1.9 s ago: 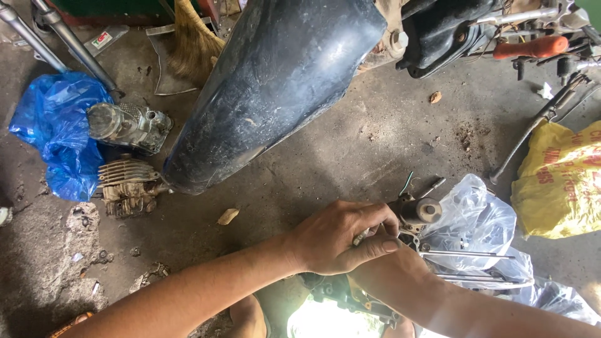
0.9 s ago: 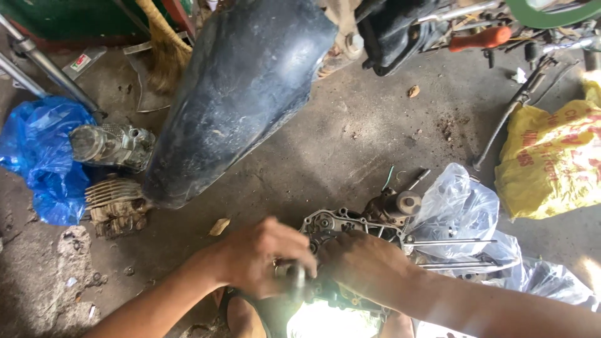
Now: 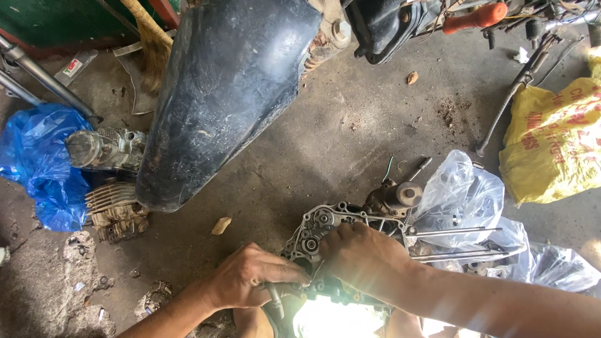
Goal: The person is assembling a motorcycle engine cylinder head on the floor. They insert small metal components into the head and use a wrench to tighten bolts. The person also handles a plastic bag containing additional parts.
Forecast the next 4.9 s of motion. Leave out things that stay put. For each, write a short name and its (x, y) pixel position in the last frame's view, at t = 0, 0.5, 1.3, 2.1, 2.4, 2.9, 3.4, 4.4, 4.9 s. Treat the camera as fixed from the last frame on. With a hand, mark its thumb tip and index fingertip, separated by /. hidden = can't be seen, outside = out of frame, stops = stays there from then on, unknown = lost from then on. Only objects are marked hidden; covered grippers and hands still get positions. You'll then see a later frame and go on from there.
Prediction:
engine crankcase with long studs: (349, 244) (349, 245) (342, 265) (328, 250) stops
clear plastic bag of dark engine parts: (458, 199) (458, 199) (458, 199) (458, 199) (458, 199) (469, 200) (445, 223) (441, 208) (495, 187)
clear plastic bag of silver engine parts: (493, 249) (493, 249) (493, 249) (493, 249) (479, 271) (556, 276) stops
left hand: (290, 293)/(301, 282) (289, 296)/(307, 287) (238, 251)/(257, 242) (510, 284)/(531, 220) (476, 237)/(471, 221) (428, 220)/(456, 235) (422, 224)/(404, 213) (414, 193)/(420, 181) (441, 205)/(448, 184)
right hand: (341, 261)/(341, 249) (340, 269)/(339, 255) (338, 271)/(327, 243) (521, 281)/(527, 272) (488, 307)/(489, 310) (508, 256)/(513, 234) (472, 261)/(485, 253) (438, 219)/(446, 211) (535, 236)/(540, 227)

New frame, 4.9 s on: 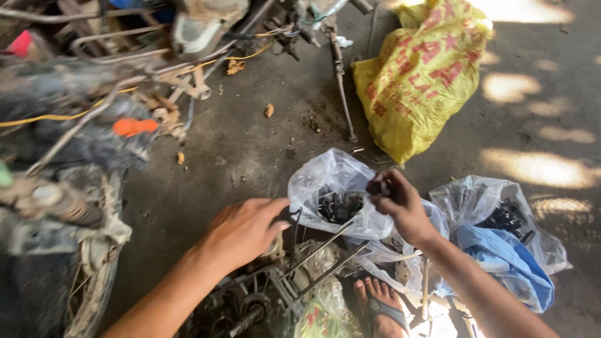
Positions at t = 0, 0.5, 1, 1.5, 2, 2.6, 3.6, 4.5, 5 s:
engine crankcase with long studs: (249, 305) (249, 305) (244, 307) (249, 251) (232, 259) stops
small round metal spring assembly: (378, 187) (346, 230) (321, 263) (303, 287) (308, 301) (197, 319) (204, 312) (218, 308) (215, 312)
left hand: (282, 226)/(283, 200) (192, 292)/(191, 267) (215, 279)/(210, 266) (220, 227)/(216, 221) (173, 239)/(171, 222) (186, 332)/(184, 300) (208, 327)/(192, 328) (220, 331)/(212, 306) (212, 327)/(209, 311)
right hand: (374, 199)/(376, 186) (345, 319)/(339, 297) (355, 265)/(365, 256) (292, 280)/(291, 281) (312, 325)/(303, 311) (208, 330)/(183, 318) (218, 326)/(213, 301) (231, 316)/(234, 299) (232, 314)/(220, 296)

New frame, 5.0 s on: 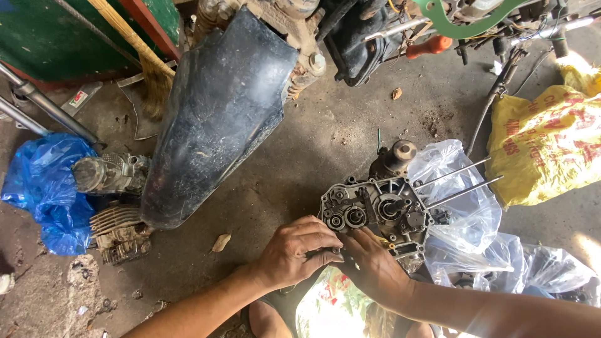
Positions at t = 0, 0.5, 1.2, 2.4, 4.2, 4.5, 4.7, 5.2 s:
engine crankcase with long studs: (374, 218) (374, 218) (374, 218) (371, 219) hidden (303, 202) (329, 205) (355, 211)
small round metal spring assembly: (335, 251) (336, 250) (336, 251) (332, 247) (321, 235) stops
slender steel hand tool: hidden hidden hidden hidden hidden hidden outside (454, 218)
left hand: (341, 260)/(339, 247) (340, 259)/(338, 246) (339, 261)/(338, 247) (340, 267)/(307, 216) unknown
right hand: (339, 262)/(338, 241) (345, 260)/(344, 252) (348, 266)/(348, 261) (340, 255)/(333, 241) outside outside outside (508, 247)/(483, 210)

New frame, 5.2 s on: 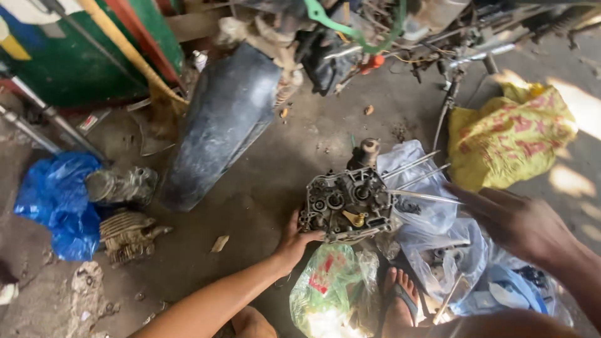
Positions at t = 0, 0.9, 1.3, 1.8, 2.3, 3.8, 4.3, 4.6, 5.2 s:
slender steel hand tool: (427, 197) (348, 209) (346, 222) (343, 242) (332, 242) (356, 246) stops
left hand: (321, 234)/(308, 207) (326, 234)/(306, 203) (328, 233)/(304, 205) (327, 233)/(306, 205) (329, 230)/(305, 206) (333, 232)/(309, 205) (337, 230)/(305, 207) (340, 230)/(304, 207) (340, 227)/(304, 208)
right hand: (471, 217)/(448, 187) (365, 209)/(346, 204) (364, 238)/(358, 223) (347, 240)/(342, 241) (332, 248)/(332, 253) (358, 251)/(354, 268) (361, 253)/(361, 280) (364, 253)/(362, 281) (364, 248)/(370, 280)

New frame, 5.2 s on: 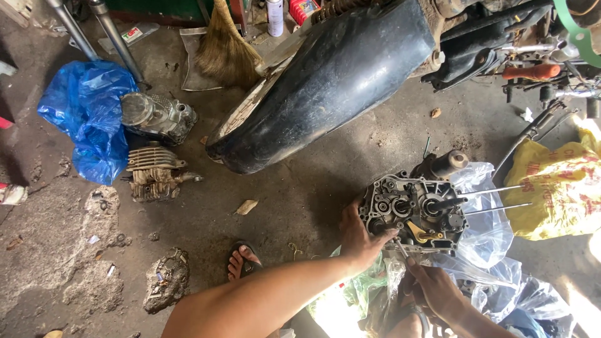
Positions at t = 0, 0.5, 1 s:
left hand: (399, 232)/(354, 199) (395, 239)/(354, 200) (385, 238)/(354, 201)
right hand: (413, 260)/(409, 293) (410, 255)/(418, 294) (421, 270)/(424, 292)

